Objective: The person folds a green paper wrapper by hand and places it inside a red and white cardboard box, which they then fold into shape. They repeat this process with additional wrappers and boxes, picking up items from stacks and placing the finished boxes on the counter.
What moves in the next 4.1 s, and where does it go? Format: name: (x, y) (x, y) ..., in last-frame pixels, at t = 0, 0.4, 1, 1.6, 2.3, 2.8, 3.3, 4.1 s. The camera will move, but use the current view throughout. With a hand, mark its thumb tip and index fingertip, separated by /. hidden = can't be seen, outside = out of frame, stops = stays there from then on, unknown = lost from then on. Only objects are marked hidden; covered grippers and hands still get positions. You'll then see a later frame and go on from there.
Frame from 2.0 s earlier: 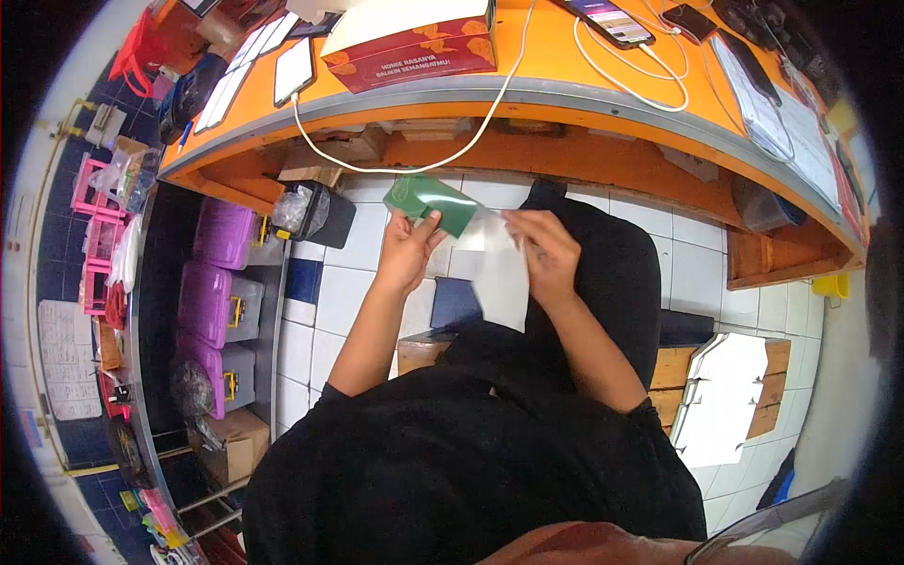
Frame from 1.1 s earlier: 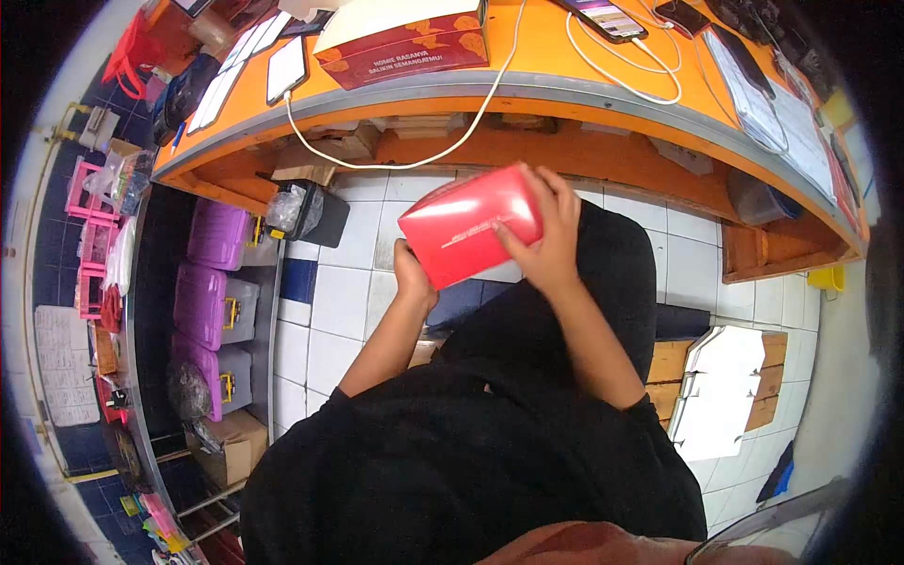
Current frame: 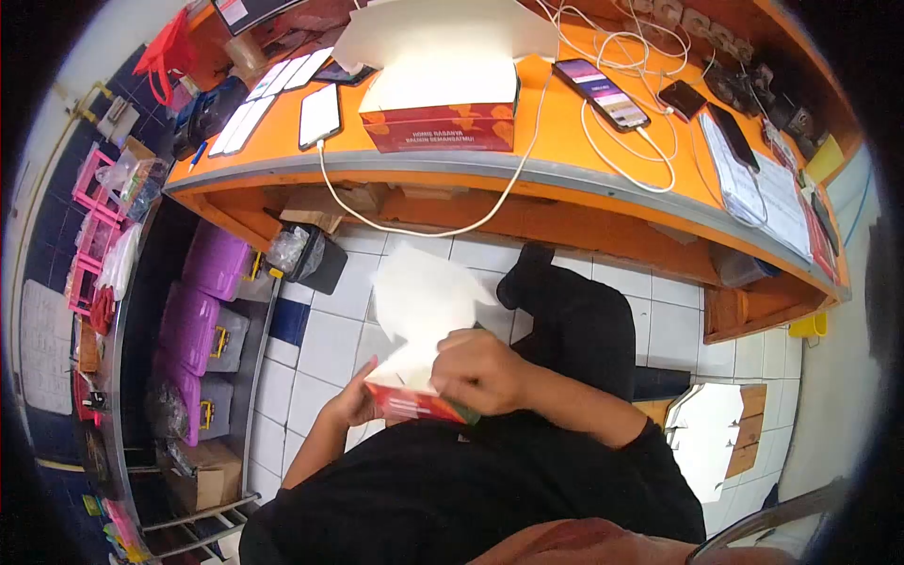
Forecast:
red and green cardboard box: (420, 353) (373, 149) (448, 32) outside (433, 49) (454, 63) (473, 62) (470, 65)
stack of nested red cardboard boxes: (441, 127) (441, 127) (441, 127) (461, 108) (463, 126) stops
left hand: (369, 348)/(404, 367) (259, 198)/(275, 165) (354, 26)/(370, 15) (412, 120)/(410, 88) (347, 67)/(350, 49) (383, 37)/(381, 47) (403, 54)/(395, 54) (401, 62)/(396, 65)
right hand: (439, 391)/(450, 381) (471, 88)/(479, 27) (528, 13)/outside outside (516, 24)/outside (526, 27)/(528, 44) (534, 43)/(534, 56) (537, 48)/(541, 50)

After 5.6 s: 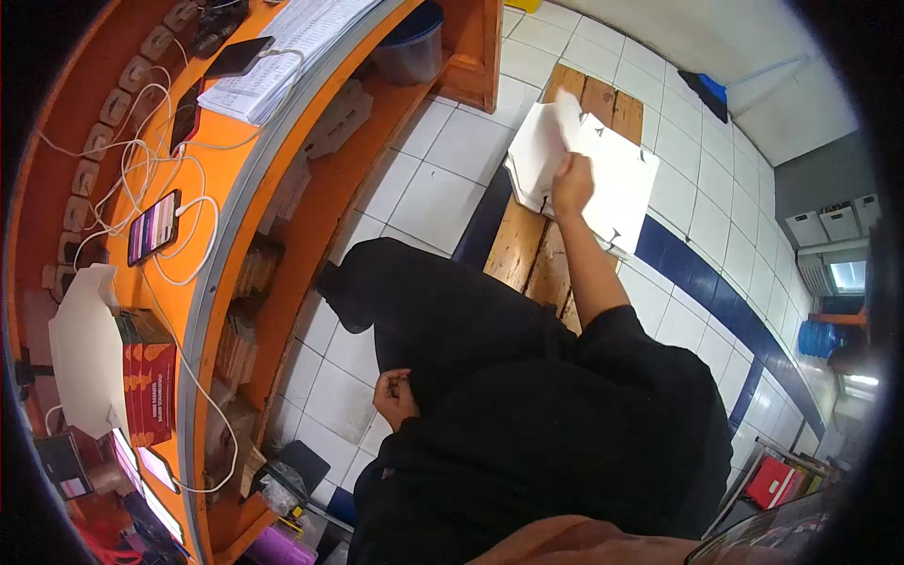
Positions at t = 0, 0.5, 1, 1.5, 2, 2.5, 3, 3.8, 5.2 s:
red and green cardboard box: (568, 141) (387, 301) (313, 383) (291, 439) (277, 444) (272, 446) (269, 447) (316, 421) (316, 414)
left hand: (399, 370)/(405, 369) (329, 345)/(327, 333) (303, 422)/(289, 419) (276, 439)/(277, 425) (275, 432)/(271, 420) (267, 434)/(265, 426) (265, 429)/(265, 421) (310, 427)/(313, 408) (330, 439)/(308, 435)
right hand: (566, 153)/(566, 157) (403, 408)/(393, 394) (297, 313)/(276, 298) (300, 417)/(282, 430) (298, 411)/(273, 421) (285, 413)/(270, 418) (289, 416)/(275, 421) (289, 367)/(282, 361) (278, 344)/(266, 335)

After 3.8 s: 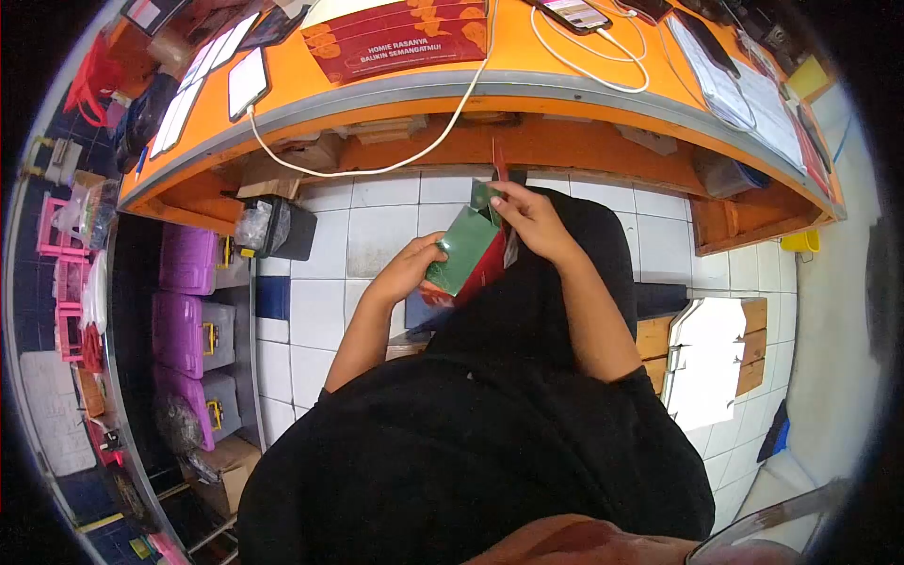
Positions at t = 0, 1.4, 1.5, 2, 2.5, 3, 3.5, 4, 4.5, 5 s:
red and green cardboard box: (469, 254) (467, 247) (474, 259) (483, 276) (476, 271) (466, 274) (432, 198) (419, 227) (439, 211) (463, 238)
left hand: (443, 247)/(460, 239) (453, 277)/(437, 249) (467, 295)/(457, 267) (452, 286)/(465, 284) (466, 294)/(469, 295) (459, 279)/(465, 265) (418, 202)/(417, 181) (418, 217)/(417, 200) (428, 221)/(443, 202) (384, 222)/(406, 208)
right hand: (498, 198)/(495, 186) (536, 182)/(534, 165) (475, 233)/(468, 212) (490, 279)/(508, 245) (494, 275)/(499, 251) (472, 265)/(479, 247) (472, 246)/(466, 218) (473, 247)/(454, 225) (462, 245)/(454, 220) (493, 214)/(504, 168)

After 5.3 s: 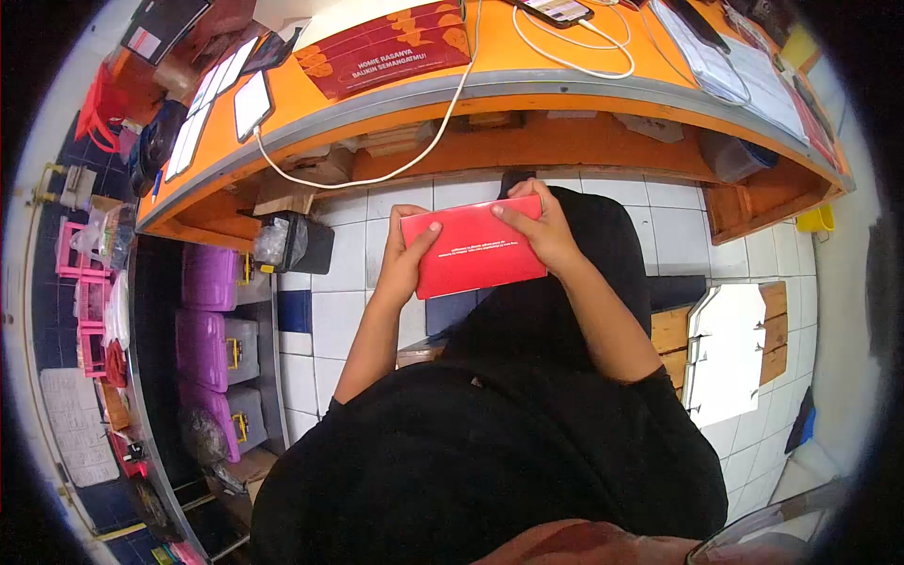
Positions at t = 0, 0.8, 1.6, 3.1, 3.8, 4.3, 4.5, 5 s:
red and green cardboard box: (374, 14) (374, 14) (374, 14) (374, 14) (374, 14) (384, 33) (385, 33) (331, 29)
red and green cardboard box: (475, 246) (383, 325) outside outside outside outside outside outside
stack of nested red cardboard boxes: (388, 62) (388, 62) (388, 62) (388, 62) (388, 62) (386, 65) (388, 65) (349, 56)
left hand: (437, 222)/(425, 214) (375, 323)/(400, 329) outside (282, 3)/(282, 17) outside outside outside outside
right hand: (497, 208)/(509, 199) (399, 329)/(415, 325) outside outside outside (413, 2)/outside (412, 3)/outside (386, 12)/outside

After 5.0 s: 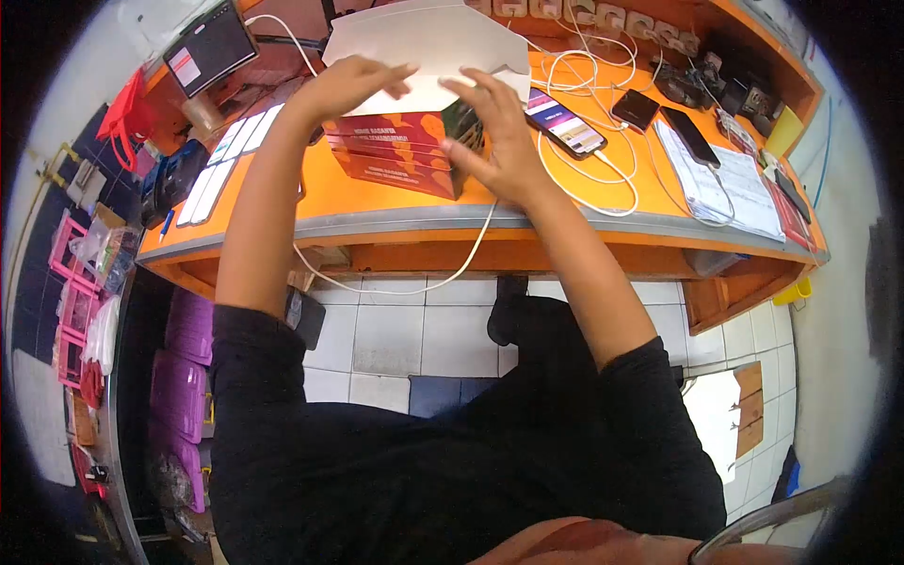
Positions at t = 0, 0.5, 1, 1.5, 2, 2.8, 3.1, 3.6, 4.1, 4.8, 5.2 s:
red and green cardboard box: (387, 141) (402, 148) (419, 141) stops
red and green cardboard box: (713, 418) (713, 418) (713, 418) (709, 438) (719, 421) (572, 363) (505, 341) (455, 344) (411, 340) (425, 340) (464, 379)
stack of nested red cardboard boxes: (395, 169) (403, 172) (436, 165) stops
left hand: (410, 69)/(402, 90) (371, 162)/(367, 142) (390, 158)/(377, 149) (412, 158)/(404, 135) (544, 434)/(549, 426) (467, 355)/(469, 337) (400, 336)/(388, 315) (417, 331)/(426, 325) (448, 322)/(456, 314) (481, 338)/(485, 317) (460, 370)/(466, 374)
right hand: (444, 142)/(456, 95) (445, 137)/(458, 112) (679, 273)/(695, 264) (680, 392)/(694, 407) (730, 425)/(728, 429) (625, 341)/(669, 300) (574, 300)/(569, 286) (476, 338)/(461, 322) (466, 336)/(457, 311) (466, 349)/(469, 304) (499, 316)/(502, 314)

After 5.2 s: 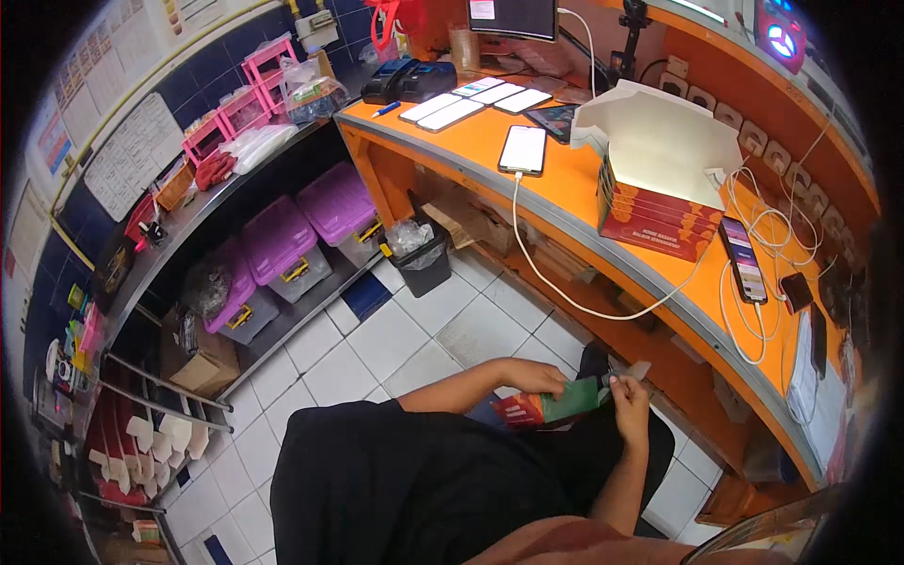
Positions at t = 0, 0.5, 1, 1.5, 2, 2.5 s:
red and green cardboard box: (568, 400) (591, 377) (578, 386) (571, 391) (583, 363) (579, 408)
left hand: (558, 394)/(557, 401) (586, 364)/(595, 343) (577, 374)/(597, 352) (579, 372)/(596, 344) (556, 368)/(550, 357) (566, 419)/(567, 424)
right hand: (613, 377)/(613, 378) (614, 372)/(623, 373) (593, 382)/(599, 379) (587, 388)/(588, 386) (653, 375)/(650, 375) (634, 403)/(638, 404)

